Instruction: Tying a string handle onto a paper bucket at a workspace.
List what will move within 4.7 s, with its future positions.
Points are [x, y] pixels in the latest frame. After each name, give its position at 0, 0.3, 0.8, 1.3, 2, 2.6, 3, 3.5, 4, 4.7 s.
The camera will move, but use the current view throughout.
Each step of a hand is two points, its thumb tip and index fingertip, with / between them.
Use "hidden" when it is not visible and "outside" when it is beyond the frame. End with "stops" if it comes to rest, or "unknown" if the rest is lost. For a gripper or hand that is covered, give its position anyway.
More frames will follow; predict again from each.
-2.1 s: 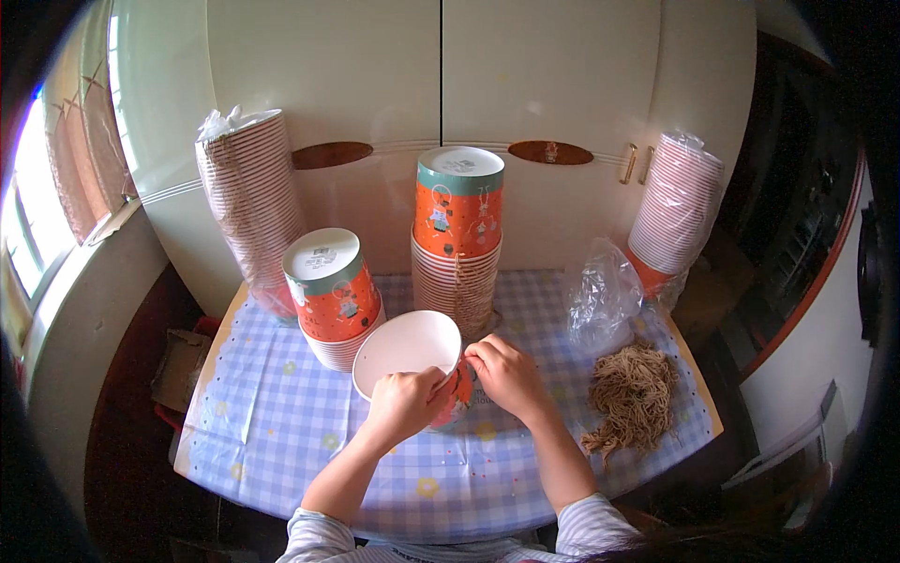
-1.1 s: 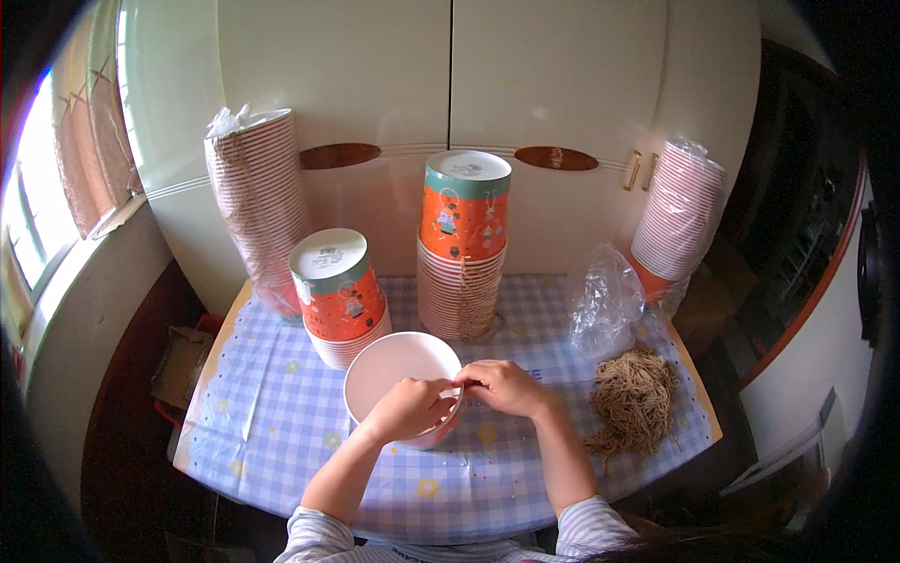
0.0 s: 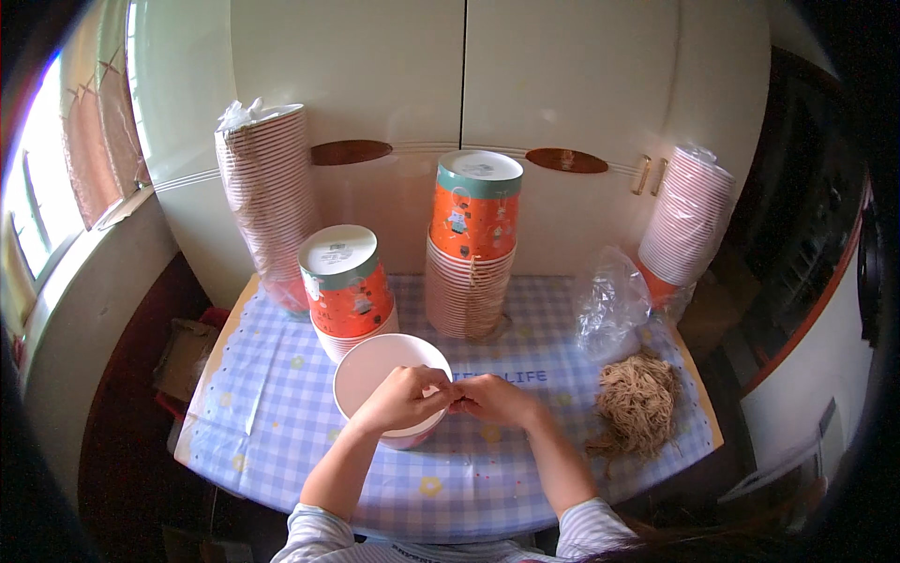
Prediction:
piece of tan twine: [457, 397] [459, 392] [474, 387] [470, 385] [460, 386] [458, 378] [466, 386] [462, 384] [462, 388] [450, 394]
left hand: [450, 395]/[451, 392] [450, 395]/[449, 398] [457, 390]/[457, 387] [460, 398]/[458, 390] [450, 392]/[452, 385] [451, 378]/[449, 371] [464, 395]/[463, 387] [454, 388]/[457, 384] [464, 395]/[462, 389] [443, 393]/[445, 389]
right hand: [453, 406]/[444, 397] [463, 405]/[448, 376] [489, 397]/[482, 382] [485, 386]/[475, 380] [471, 391]/[470, 382] [480, 384]/[476, 376] [476, 385]/[476, 377] [466, 390]/[471, 379] [466, 387]/[468, 381] [452, 421]/[455, 414]

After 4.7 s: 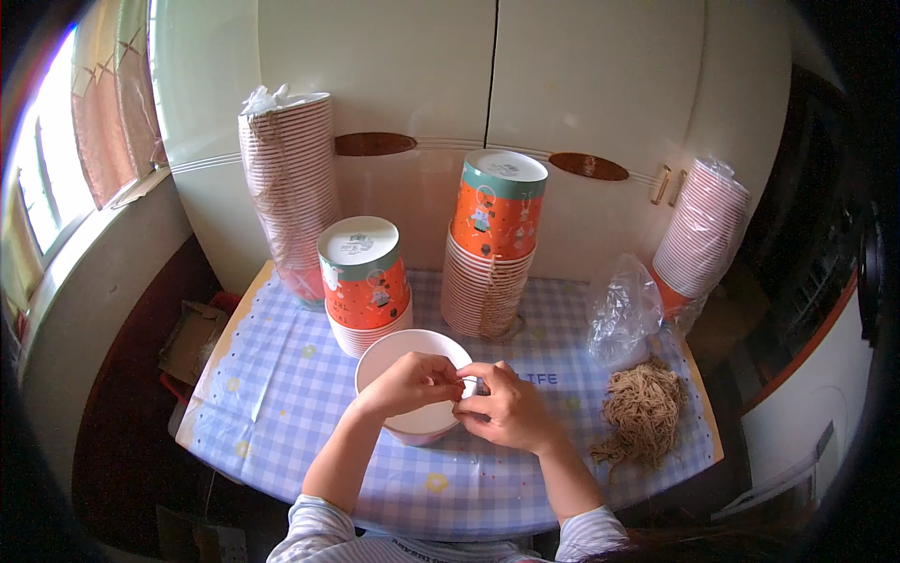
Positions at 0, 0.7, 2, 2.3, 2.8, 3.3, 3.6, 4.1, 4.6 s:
left hand: [457, 390]/[459, 386] [460, 382]/[448, 368] [453, 385]/[460, 380] [459, 390]/[466, 381] [456, 388]/[458, 380] [463, 392]/[465, 373] [465, 392]/[465, 370] [461, 392]/[464, 367] [462, 396]/[465, 383]
right hand: [464, 418]/[467, 411] [458, 395]/[468, 371] [467, 387]/[477, 364] [468, 387]/[478, 363] [472, 384]/[481, 363] [473, 384]/[482, 362] [474, 384]/[480, 365] [477, 391]/[475, 381] [476, 384]/[476, 378]

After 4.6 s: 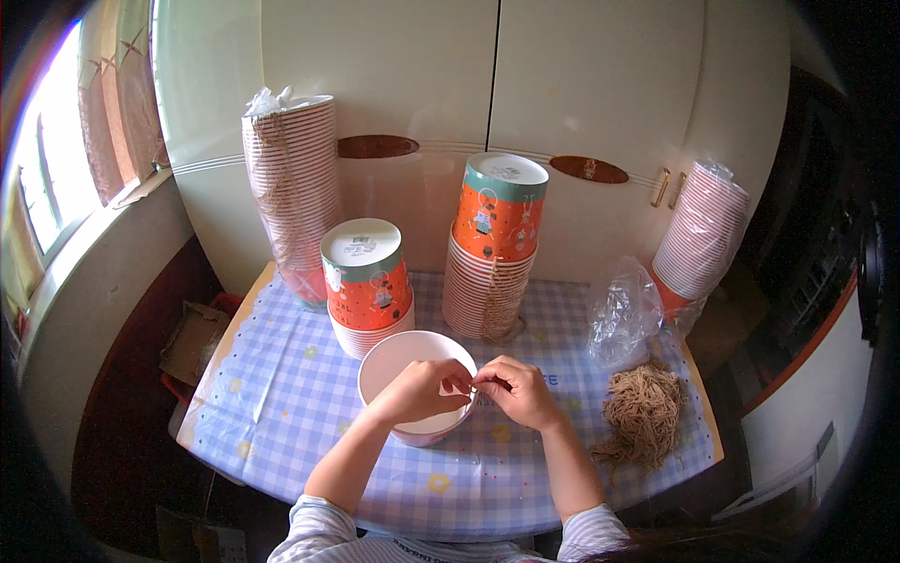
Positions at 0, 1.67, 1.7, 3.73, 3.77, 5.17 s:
orange paper bucket with white inside: [418, 384] [418, 384] [418, 384] [421, 383] [421, 383] [412, 404]
piece of tan twine: [472, 390] [467, 386] [468, 386] [479, 396] [479, 398] [432, 480]
left hand: [464, 397]/[467, 384] [456, 381]/[456, 377] [456, 381]/[456, 377] [465, 418]/[450, 404] [462, 420]/[448, 408] [432, 497]/[432, 497]
right hand: [478, 385]/[478, 379] [477, 395]/[473, 384] [476, 396]/[472, 385] [491, 397]/[490, 396] [492, 399]/[491, 398] [433, 511]/[435, 507]

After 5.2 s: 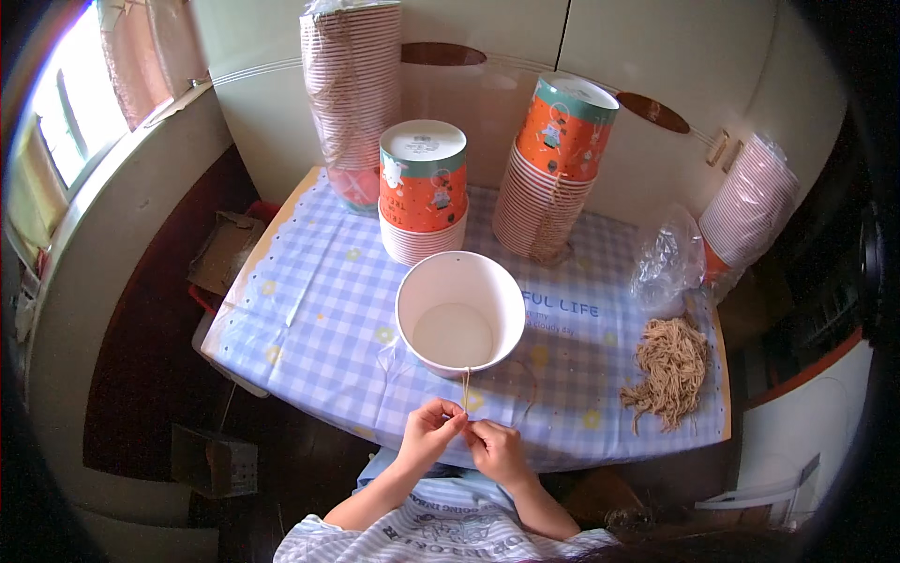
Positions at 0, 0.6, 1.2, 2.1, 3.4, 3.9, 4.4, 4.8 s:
orange paper bucket with white inside: [460, 314] [460, 314] [460, 314] [460, 311] [482, 365] stops
piece of tan twine: [465, 397] [462, 403] [455, 409] [534, 419] [525, 438] [528, 402] [454, 344] [451, 334]
left hand: [463, 415]/[463, 416] [461, 379]/[462, 383] [456, 366]/[460, 370] [412, 353]/[423, 339] [512, 458]/[519, 441] [439, 411]/[441, 403] [424, 364]/[416, 360] [414, 352]/[410, 344]
right hand: [462, 432]/[464, 427] [459, 443]/[458, 441] [458, 458]/[455, 455] [582, 480]/[569, 466] [605, 382]/[586, 372] [470, 408]/[470, 388] [431, 360]/[430, 354] [431, 352]/[429, 349]

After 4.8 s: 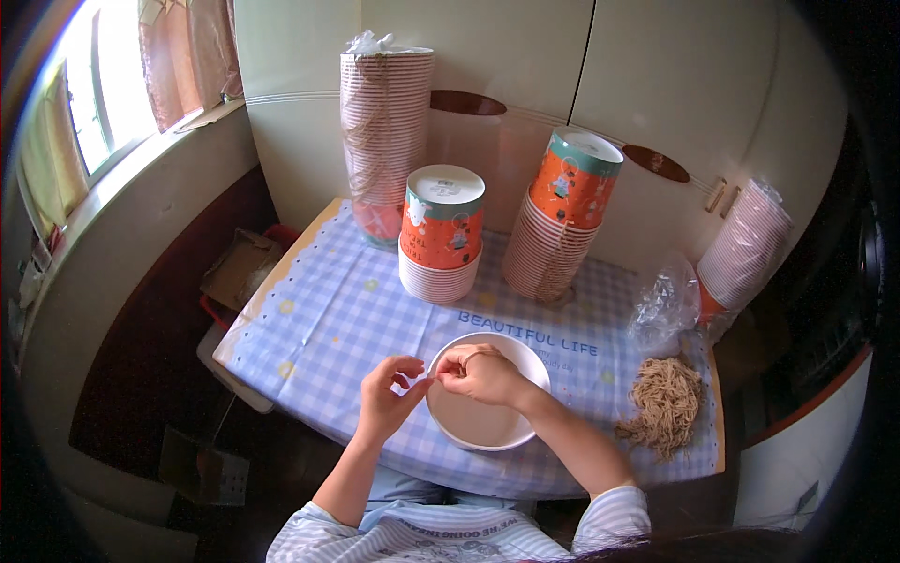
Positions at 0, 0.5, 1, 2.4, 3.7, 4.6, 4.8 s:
orange paper bucket with white inside: [488, 391] [487, 392] [488, 391] [518, 395] stops
piece of tan twine: [461, 362] [459, 364] [459, 363] [524, 432] [497, 409] [476, 431] [475, 432]
left hand: [426, 377]/[423, 369] [423, 380]/[428, 374] [424, 383]/[428, 376] [408, 439]/[411, 440] [473, 426]/[472, 416] [451, 418]/[448, 415] [454, 427]/[449, 421]
right hand: [442, 377]/[440, 375] [444, 377]/[444, 372] [443, 377]/[442, 371] [473, 451]/[480, 400] [481, 425]/[473, 405] [462, 461]/[466, 460] [461, 458]/[466, 450]

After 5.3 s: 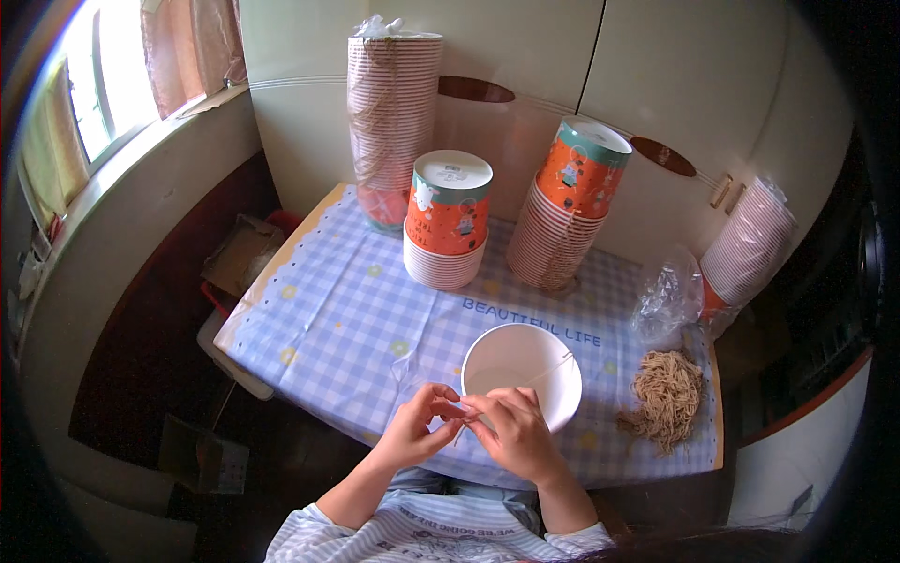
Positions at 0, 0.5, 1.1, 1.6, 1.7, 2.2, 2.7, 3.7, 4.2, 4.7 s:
left hand: [459, 423]/[454, 401] [458, 429]/[453, 416] [461, 426]/[463, 413] [451, 416]/[455, 403] [455, 419]/[459, 405] [463, 421]/[464, 410] [461, 418]/[462, 397] [469, 420]/[471, 409] [453, 409]/[449, 408] [464, 414]/[465, 409]
right hand: [470, 425]/[467, 400] [479, 416]/[482, 392] [479, 417]/[481, 394] [478, 419]/[480, 393] [478, 419]/[479, 394] [478, 418]/[480, 396] [476, 423]/[482, 403] [480, 412]/[487, 407] stops

